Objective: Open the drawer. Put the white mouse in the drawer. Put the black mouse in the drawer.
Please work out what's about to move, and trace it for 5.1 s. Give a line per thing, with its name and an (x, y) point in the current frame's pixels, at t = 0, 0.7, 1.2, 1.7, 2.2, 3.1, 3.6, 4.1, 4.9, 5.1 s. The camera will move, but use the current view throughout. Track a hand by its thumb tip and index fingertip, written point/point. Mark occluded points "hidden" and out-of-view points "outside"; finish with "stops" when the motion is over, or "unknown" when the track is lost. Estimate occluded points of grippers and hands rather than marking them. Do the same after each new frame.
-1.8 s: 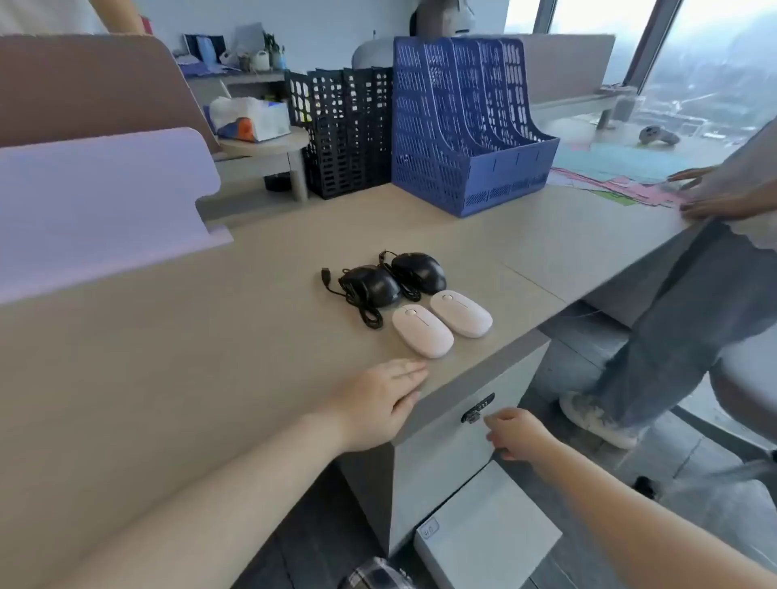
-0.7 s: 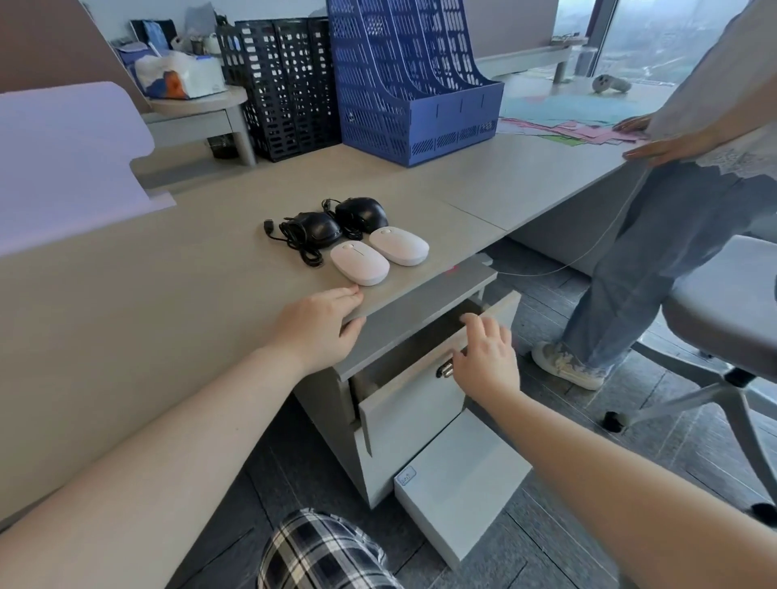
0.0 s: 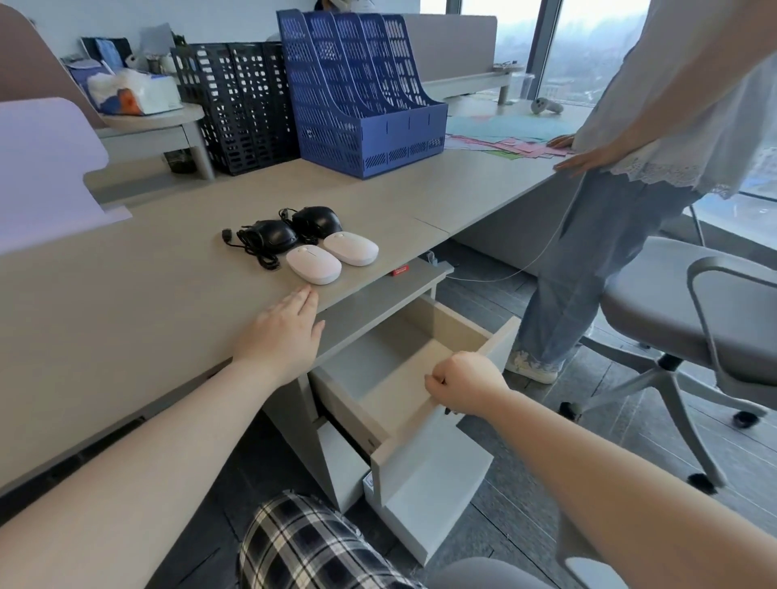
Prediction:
grey drawer with combination lock: (431, 407) (476, 445) (463, 432) stops
white wireless mouse: (313, 264) (313, 264) (313, 264) (319, 257) (386, 288) (390, 377) (393, 374) (384, 370) stops
white wireless mouse: (350, 248) (350, 248) (350, 248) (346, 244) (429, 261) (407, 358) stops
left hand: (319, 320)/(312, 287) (320, 317)/(311, 283) (334, 293)/(307, 266) (352, 266)/(299, 234) (416, 307)/(363, 252) (413, 385)/(378, 338) (416, 388)/(377, 340) (366, 258)/(364, 262) (302, 233)/(254, 213) (301, 239)/(269, 214)
right hand: (433, 372)/(456, 396) (470, 412)/(487, 421) (424, 353)/(438, 363) (343, 247)/(352, 227) (423, 266)/(426, 262) (404, 370)/(413, 341) (413, 350)/(417, 335) (409, 255)/(423, 278) (309, 226)/(323, 200) (310, 226)/(323, 206)

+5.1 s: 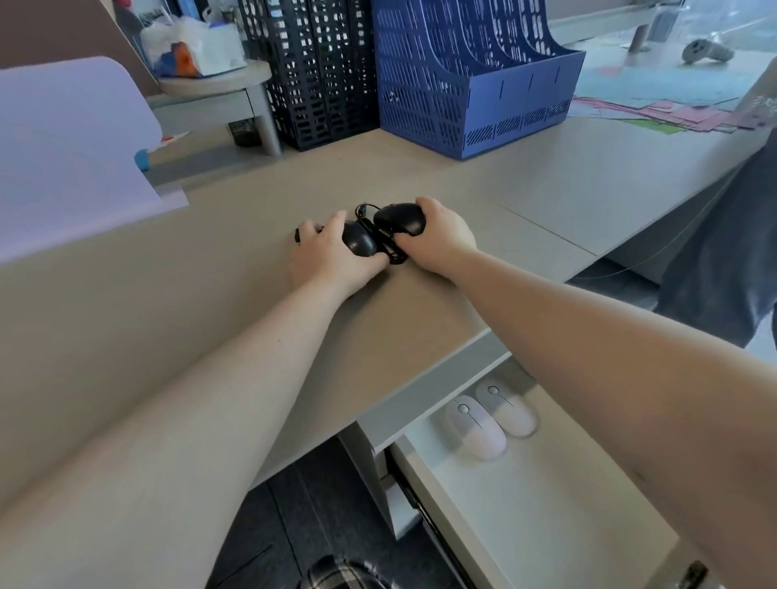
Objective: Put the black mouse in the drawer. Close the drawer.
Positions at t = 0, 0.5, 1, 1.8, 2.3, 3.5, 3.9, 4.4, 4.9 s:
grey drawer with combination lock: (577, 522) (577, 522) (577, 522) (577, 522) (577, 522) (577, 522) (577, 522) (577, 522) (591, 541)
black wired mouse: (354, 239) (430, 296) (586, 451) (543, 535) (555, 538) (570, 539) (577, 536) outside outside
black wired mouse: (401, 220) (469, 262) (644, 392) (592, 499) (576, 498) (577, 474) (580, 471) (623, 514) (623, 514)
left hand: (385, 252)/(344, 214) (464, 311)/(431, 279) (597, 461)/(550, 375) (555, 531)/(521, 485) (560, 540)/(520, 475) (552, 533)/(535, 476) (574, 533)/(540, 481) (545, 451)/(542, 439) (516, 369)/(504, 310)
right hand: (398, 234)/(415, 204) (466, 274)/(483, 237) (622, 399)/(630, 343) (586, 505)/(591, 476) (567, 538)/(583, 472) (546, 486)/(568, 438) (548, 485)/(574, 445) (644, 466)/(641, 456) (677, 490)/(663, 493)

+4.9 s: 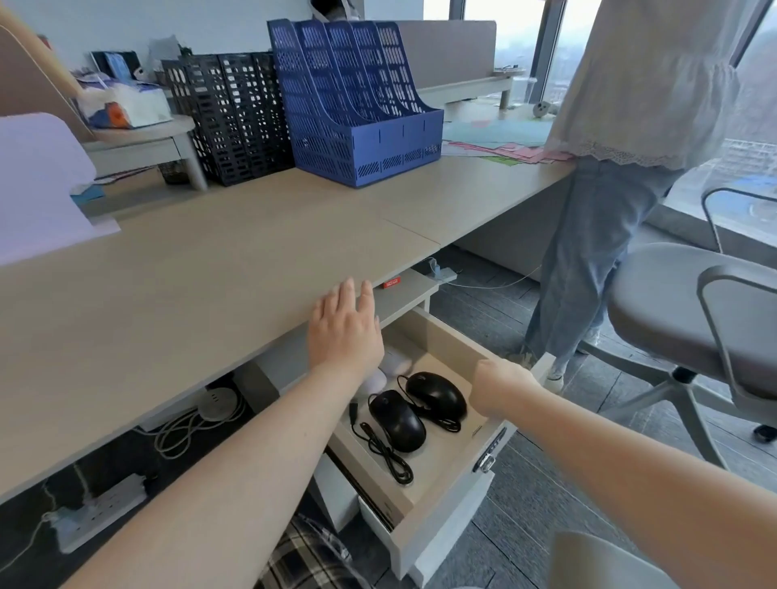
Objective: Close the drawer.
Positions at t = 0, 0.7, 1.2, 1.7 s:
grey drawer with combination lock: (452, 447) (377, 382) (368, 368) (369, 366)
left hand: (372, 315)/(363, 277) (331, 277)/(326, 264) (330, 270)/(329, 254) (332, 267)/(332, 251)
right hand: (490, 389)/(486, 396) (421, 336)/(415, 343) (401, 336)/(398, 347) (403, 333)/(393, 341)

